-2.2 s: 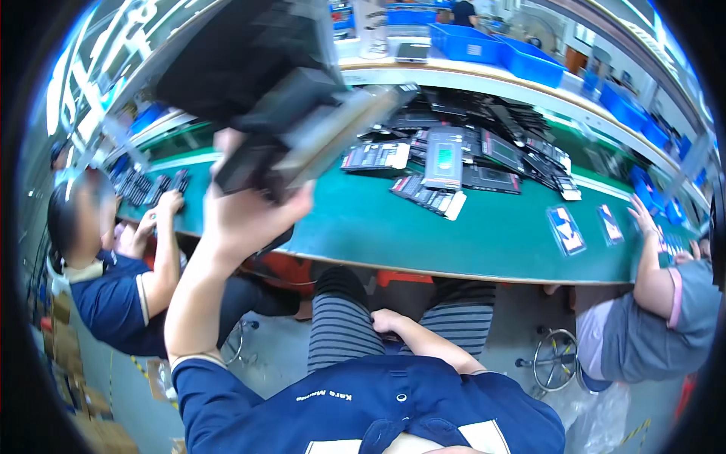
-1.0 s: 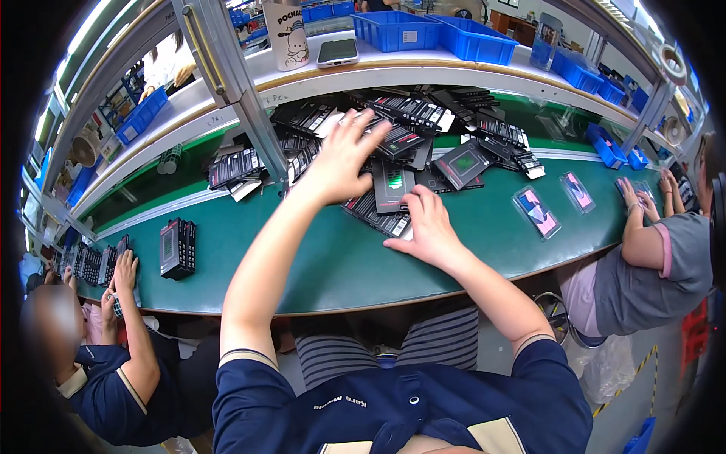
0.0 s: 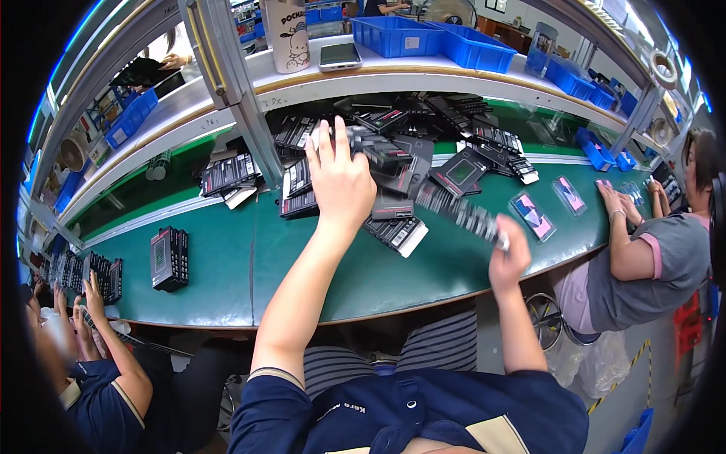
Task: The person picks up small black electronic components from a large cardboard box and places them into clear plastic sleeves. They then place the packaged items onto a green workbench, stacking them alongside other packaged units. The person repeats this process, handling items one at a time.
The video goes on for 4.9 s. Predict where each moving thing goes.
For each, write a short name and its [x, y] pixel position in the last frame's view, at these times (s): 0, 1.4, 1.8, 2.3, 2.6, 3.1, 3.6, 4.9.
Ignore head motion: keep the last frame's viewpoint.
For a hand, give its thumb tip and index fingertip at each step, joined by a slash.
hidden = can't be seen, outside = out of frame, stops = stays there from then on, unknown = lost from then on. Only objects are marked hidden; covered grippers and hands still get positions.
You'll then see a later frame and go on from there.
black battery retail box: [459, 212] [388, 260] [363, 279] [375, 282] [383, 287] [297, 315] [273, 280] [271, 286]
black battery retail box: hidden [387, 229] [387, 229] [387, 229] [387, 229] [387, 229] [392, 217] [401, 275]
left hand: [357, 167]/[353, 164] [418, 276]/[370, 225] [372, 276]/[346, 263] [377, 283]/[346, 283] [373, 273]/[352, 275] [300, 326]/[251, 290] [266, 275]/[252, 260] [412, 297]/[398, 244]
right hand: [501, 233]/[499, 221] [426, 259]/[412, 232] [387, 279]/[383, 272] [378, 294]/[403, 270] [376, 298]/[406, 282] [350, 358]/[345, 348] [404, 241]/[408, 203] [435, 292]/[421, 278]

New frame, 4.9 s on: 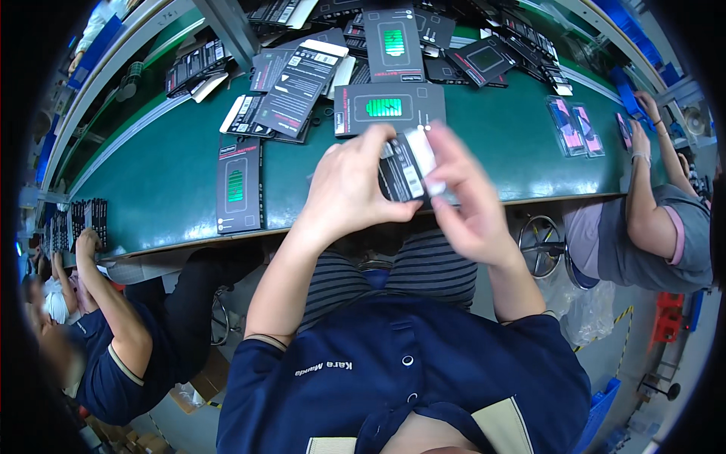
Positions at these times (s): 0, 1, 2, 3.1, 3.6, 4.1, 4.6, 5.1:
black battery retail box: [399, 168] [348, 191] [214, 189] [214, 189] [214, 189] [214, 189] [214, 189] hidden
black battery retail box: [297, 87] [297, 87] [321, 90] [378, 183] [365, 152] [350, 173] [364, 175] [208, 190]
clear blister pack with pink insert: [564, 125] [564, 125] [561, 112] [453, 185] hidden hidden hidden hidden
left hand: [411, 197]/[397, 127] [282, 145]/[273, 125] [340, 132]/[292, 97] [386, 212]/[381, 151] [412, 176]/[348, 136] [348, 153]/[325, 146] [328, 168]/[308, 127] [203, 204]/[179, 182]
right hand: [443, 194]/[427, 174] [349, 211]/[373, 207] [556, 120]/[562, 123] [465, 214]/[473, 192] [397, 140]/[367, 121] [383, 157]/[409, 146] [360, 182]/[388, 174] [562, 105]/[572, 98]

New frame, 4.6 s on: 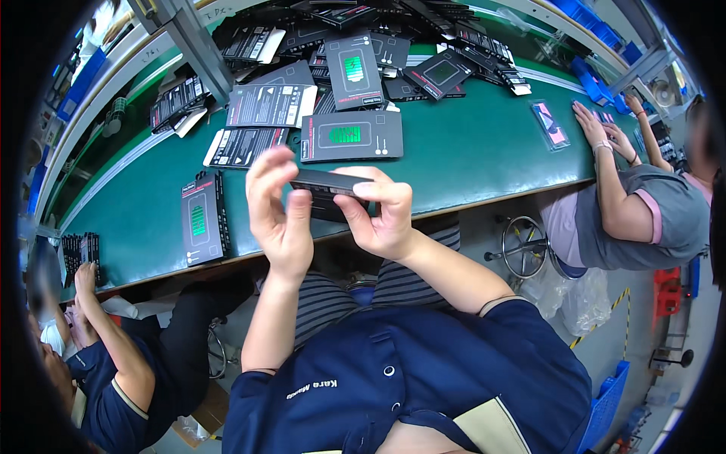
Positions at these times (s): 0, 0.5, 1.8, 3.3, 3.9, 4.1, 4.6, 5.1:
black battery retail box: [329, 191] [196, 221] [189, 222] [189, 222] [189, 222] [189, 222] [189, 222] hidden
black battery retail box: [246, 148] [246, 148] [309, 221] [338, 185] [312, 184] [312, 186] [314, 210] [193, 200]
black battery retail box: [352, 135] [352, 135] [352, 135] [352, 135] [352, 135] [352, 135] [352, 135] [343, 159]
clear blister pack with pink insert: [549, 125] [552, 133] [369, 151] hidden hidden hidden hidden hidden
left hand: [301, 191]/[281, 156] [191, 235]/[168, 215] [309, 271]/[306, 246] [357, 215]/[331, 155] [309, 171]/[286, 165] [300, 174]/[280, 159] [247, 174]/[249, 154] [221, 209]/[200, 181]
right hand: [333, 202]/[355, 191] [521, 106]/[531, 97] [379, 181]/[383, 149] [369, 173]/[370, 101] [347, 172]/[342, 162] [345, 169]/[358, 158] [326, 225]/[339, 224] [360, 194]/[363, 151]

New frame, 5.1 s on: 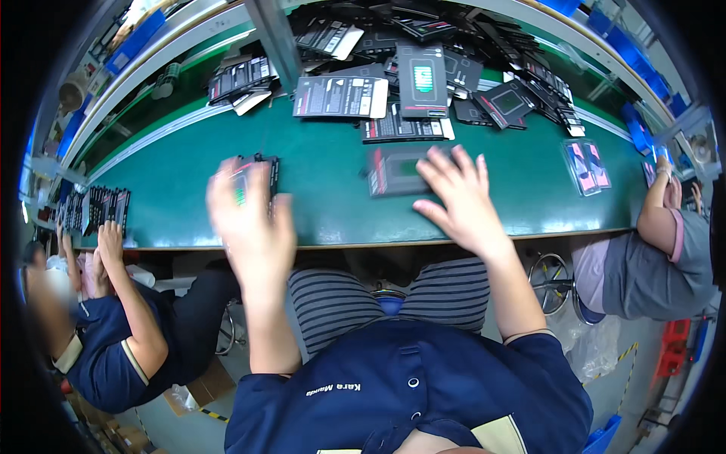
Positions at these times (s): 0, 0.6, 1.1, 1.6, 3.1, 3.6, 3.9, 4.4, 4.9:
black battery retail box: [250, 184] [242, 208] [242, 208] [242, 208] [242, 208] [242, 208] [242, 208] hidden hidden
black battery retail box: [408, 170] [398, 202] [392, 206] [410, 207] [261, 198] stops
black battery retail box: [406, 126] [406, 126] [406, 126] [406, 126] [404, 130] [422, 182] [422, 205] [438, 200] [428, 211]
clear blister pack with pink insert: [580, 167] [527, 179] [469, 192] hidden hidden hidden hidden hidden hidden
clear blister pack with pink insert: [598, 165] [598, 165] [598, 165] [598, 165] [598, 165] [598, 165] [598, 165] [525, 171] [474, 211]
left hand: [276, 197]/[259, 165] [393, 218]/[388, 172] [404, 235]/[400, 178] [416, 240]/[408, 177] [303, 206]/[321, 189] [413, 198]/[400, 170] [427, 231]/[432, 189] [441, 229]/[440, 187] [422, 237]/[426, 180]
right hand: [416, 207]/[425, 166] [512, 199]/[523, 181] [468, 213]/[476, 179] [446, 222]/[432, 169] [397, 181]/[402, 145] [429, 209]/[422, 185] [510, 164]/[510, 152] [521, 194]/[531, 172] [467, 239]/[458, 219]

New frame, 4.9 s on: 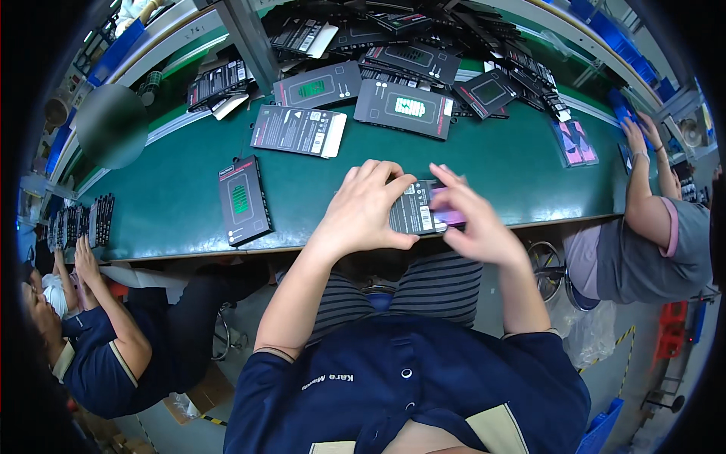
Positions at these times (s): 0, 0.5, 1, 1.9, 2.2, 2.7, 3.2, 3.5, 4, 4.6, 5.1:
black battery retail box: [408, 208] [370, 189] [379, 190] [241, 204] stops
black battery retail box: [298, 131] [298, 131] [298, 131] [364, 190] [384, 206] [385, 208] [377, 162] [362, 180] [374, 182] stops
clear blister pack with pink insert: [568, 143] [568, 143] [568, 143] [568, 143] [554, 146] [451, 209] hidden hidden hidden hidden hidden
left hand: [405, 233]/[407, 176] [382, 181]/[347, 167] [355, 184]/[343, 173] [371, 214]/[364, 172] [401, 236]/[405, 180] [413, 234]/[408, 182] [414, 189]/[354, 143] [357, 171]/[330, 162] [364, 184]/[332, 160] [347, 176]/[328, 157] [355, 175]/[321, 153]
right hand: [451, 234]/[441, 214] [410, 176]/[399, 159] [379, 202]/[408, 183] [454, 163]/[458, 154] [537, 156]/[550, 150] [460, 234]/[461, 208] [425, 172]/[400, 140] [391, 178]/[381, 168] [396, 178]/[402, 159] [401, 168]/[413, 153] [400, 169]/[407, 155]

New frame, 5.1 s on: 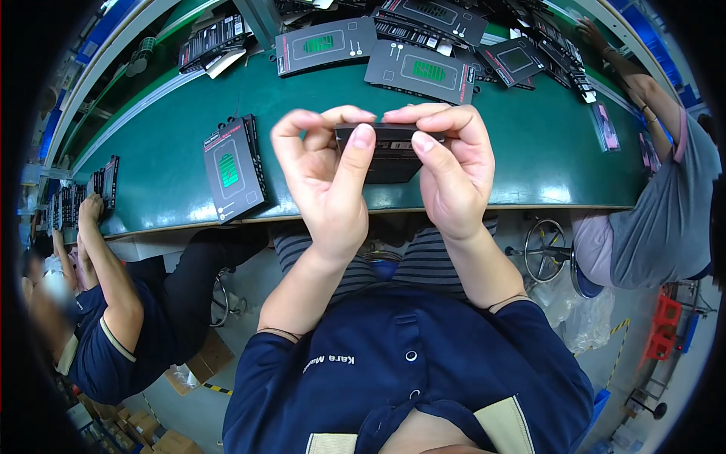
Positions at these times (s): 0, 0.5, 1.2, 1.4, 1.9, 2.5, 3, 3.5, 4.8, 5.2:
black battery retail box: [389, 150] [387, 145] [332, 147] [225, 166] [226, 181] [226, 181] [226, 181] [226, 181] hidden hidden
black battery retail box: [421, 72] [421, 72] [421, 72] [419, 69] [419, 159] [400, 160] [387, 173] [385, 149] [220, 166] [226, 181]
black battery retail box: [326, 45] [326, 45] [326, 45] [326, 45] [326, 45] [326, 45] [326, 45] [326, 45] [321, 71] [432, 183]
clear blister pack with pink insert: [606, 126] [606, 126] [606, 126] [606, 126] [606, 126] [504, 136] [458, 173] hidden hidden hidden
left hand: [366, 139]/[325, 111] [364, 130]/[342, 116] [302, 164]/[272, 113] [217, 183]/[194, 149] [418, 215]/[447, 186] [402, 190]/[395, 141] [395, 202]/[390, 137] [417, 155]/[359, 118] [257, 165]/[225, 140] [412, 221]/[429, 180]
right hand: [421, 135]/[430, 119] [400, 147]/[423, 128] [355, 217]/[363, 209] [408, 128]/[417, 91] [563, 122]/[578, 111] [491, 154]/[508, 147] [467, 199]/[454, 181] [427, 132]/[399, 108] [339, 122]/[334, 75] [569, 120]/[578, 111]

